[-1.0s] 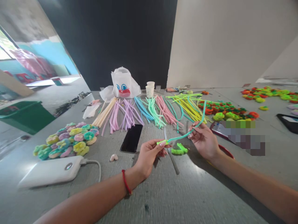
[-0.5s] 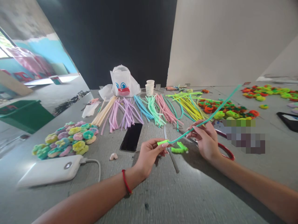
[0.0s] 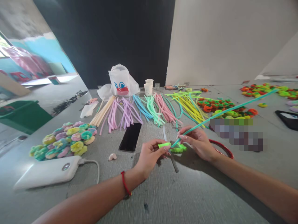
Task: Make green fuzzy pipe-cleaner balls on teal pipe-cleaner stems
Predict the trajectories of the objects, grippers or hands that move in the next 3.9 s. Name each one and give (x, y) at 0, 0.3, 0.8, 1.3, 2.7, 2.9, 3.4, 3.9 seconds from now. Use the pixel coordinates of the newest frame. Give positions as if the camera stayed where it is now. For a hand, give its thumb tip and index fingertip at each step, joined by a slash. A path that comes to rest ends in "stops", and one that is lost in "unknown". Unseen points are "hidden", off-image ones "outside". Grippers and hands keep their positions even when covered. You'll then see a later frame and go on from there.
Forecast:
teal pipe-cleaner stem: (217, 116) (220, 140) (223, 117) (211, 109) (222, 126) (222, 129) (223, 143) (231, 160)
lime green pipe-cleaner coil: (164, 145) (165, 148) (166, 154) (165, 160) (163, 158) (160, 153) (163, 156) (165, 150)
left hand: (171, 146)/(168, 145) (172, 149)/(170, 150) (177, 155)/(174, 156) (175, 159)/(175, 161) (174, 155)/(174, 163) (174, 150)/(173, 158) (177, 154)/(177, 161) (171, 149)/(172, 149)
right hand: (181, 138)/(181, 135) (177, 147)/(177, 148) (177, 152)/(179, 153) (177, 153)/(181, 156) (177, 151)/(182, 156) (178, 148)/(181, 154) (177, 150)/(179, 154) (180, 142)/(180, 147)

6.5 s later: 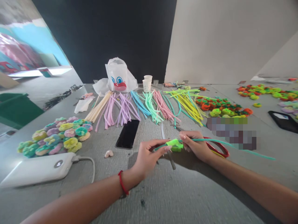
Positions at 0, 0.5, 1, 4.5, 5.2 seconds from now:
teal pipe-cleaner stem: (210, 140) (212, 159) (203, 171) (163, 187) (162, 194)
lime green pipe-cleaner coil: (172, 142) (169, 140) (179, 153) (161, 174) (160, 179)
left hand: (171, 147)/(171, 144) (163, 138)/(164, 138) (165, 139)/(166, 141) (161, 132)/(162, 138) (165, 146)/(167, 135)
right hand: (179, 136)/(187, 148) (171, 154)/(177, 148) (179, 154)/(175, 151) (221, 115)/(222, 96) (207, 148)/(206, 143)

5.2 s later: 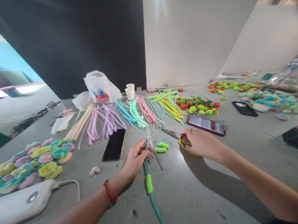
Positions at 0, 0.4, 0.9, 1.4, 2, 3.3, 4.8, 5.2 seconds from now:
teal pipe-cleaner stem: (152, 198) (149, 201) (136, 206) (132, 211) (134, 210) (135, 207) (135, 204) (150, 191)
lime green pipe-cleaner coil: (149, 184) (146, 186) (135, 187) (135, 195) (136, 194) (137, 189) (137, 195) (153, 175)
lime green pipe-cleaner coil: (160, 150) (160, 150) (160, 150) (160, 150) (160, 150) (160, 150) (167, 156) (175, 140)
red and yellow scissors: (183, 139) (185, 131) (175, 139) (172, 155) (172, 157) (181, 133) stops
left hand: (150, 150)/(152, 139) (153, 148)/(156, 152) (150, 145)/(153, 149) (153, 153)/(156, 163) (155, 155)/(157, 167) (154, 150)/(157, 152) (161, 162)/(158, 158) (160, 160)/(158, 160)
right hand: (188, 143)/(187, 139) (187, 136)/(185, 130) (181, 155)/(173, 142) (171, 167)/(168, 154) (170, 168)/(168, 157) (182, 136)/(180, 128) (167, 158)/(163, 155) (173, 142)/(174, 136)

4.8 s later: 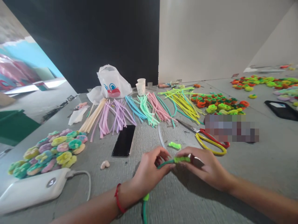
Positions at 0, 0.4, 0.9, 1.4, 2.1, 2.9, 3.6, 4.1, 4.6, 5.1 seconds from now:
teal pipe-cleaner stem: (145, 208) (161, 196) (160, 198) (148, 207) (157, 188) (150, 200) (147, 203) (148, 202) (150, 193) (150, 193)
lime green pipe-cleaner coil: (146, 197) (164, 178) (166, 182) (162, 180) (158, 178) (151, 188) (149, 189) (150, 189) (155, 181) (157, 183)
lime green pipe-cleaner coil: (182, 160) (192, 143) (182, 162) (171, 169) (160, 158) hidden hidden hidden (160, 172) (162, 175)
lime green pipe-cleaner coil: (175, 146) (175, 146) (175, 146) (175, 146) (174, 145) (181, 146) (180, 151) (178, 154) (184, 146) (178, 155)
left hand: (174, 166)/(170, 160) (173, 163)/(170, 162) (178, 167)/(169, 165) (183, 170)/(175, 164) (169, 151)/(172, 150) (168, 151)/(173, 154) (170, 154)/(175, 157) (171, 154)/(175, 158) (172, 155)/(171, 158) (175, 160)/(171, 154)
right hand: (182, 162)/(177, 158) (190, 145)/(190, 138) (181, 164)/(181, 158) (181, 163)/(178, 166) (179, 160)/(170, 147) (185, 145)/(182, 142) (186, 146)/(184, 144) (182, 151)/(180, 149) (187, 146)/(186, 143) (181, 155)/(180, 153)

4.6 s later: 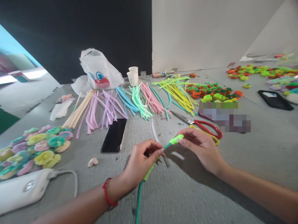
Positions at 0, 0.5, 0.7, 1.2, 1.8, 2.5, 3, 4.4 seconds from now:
teal pipe-cleaner stem: (140, 190) (139, 191) (140, 192) (145, 194) (144, 199) (155, 176) (160, 190) (167, 195)
lime green pipe-cleaner coil: (146, 177) (148, 179) (147, 180) (149, 186) (150, 180) (148, 162) (151, 184) (158, 195)
lime green pipe-cleaner coil: (151, 167) (153, 171) (154, 173) (155, 177) (154, 169) (146, 155) hidden (152, 187)
lime green pipe-cleaner coil: (177, 139) (171, 149) (170, 148) (162, 168) (162, 152) (146, 135) (150, 153) hidden
left hand: (165, 150)/(163, 152) (167, 155)/(163, 148) (168, 154)/(164, 145) (175, 157)/(172, 158) (169, 147)/(166, 147) (153, 137)/(154, 131) (176, 162)/(164, 156) (166, 149)/(168, 159)
right hand: (180, 139)/(179, 136) (173, 149)/(173, 147) (175, 143)/(175, 148) (177, 146)/(176, 151) (184, 139)/(182, 131) (179, 217)/(168, 214) (172, 157)/(174, 160) (174, 152)/(176, 152)

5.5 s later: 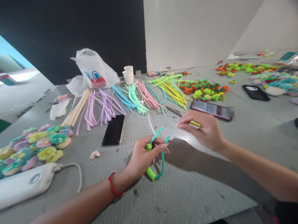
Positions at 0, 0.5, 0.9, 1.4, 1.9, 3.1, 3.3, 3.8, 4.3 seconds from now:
teal pipe-cleaner stem: (158, 177) (157, 176) (153, 167) (150, 167) (150, 172) (150, 171) (150, 169) (151, 169) (151, 171)
lime green pipe-cleaner coil: (151, 174) (150, 173) (146, 165) (144, 165) (144, 169) (144, 168) stops
lime green pipe-cleaner coil: hidden (147, 165) (142, 159) (140, 158) (141, 161) (141, 160) (141, 158) (142, 158) (143, 160)
lime green pipe-cleaner coil: (149, 147) (148, 146) (142, 140) (140, 139) (142, 141) (142, 142) (142, 142) (143, 140) (145, 143)
red and yellow scissors: (187, 118) (188, 118) (186, 125) (184, 140) (184, 144) (184, 146) (185, 143) (183, 140) (188, 138)
left hand: (167, 145)/(165, 146) (166, 145)/(163, 147) (159, 140)/(157, 142) (157, 138)/(154, 141) (158, 142)/(156, 146) (158, 144)/(156, 149) (159, 144)/(157, 148) (157, 142)/(155, 144) (162, 145)/(158, 147)
right hand: (180, 124)/(180, 127) (196, 125)/(202, 126) unknown

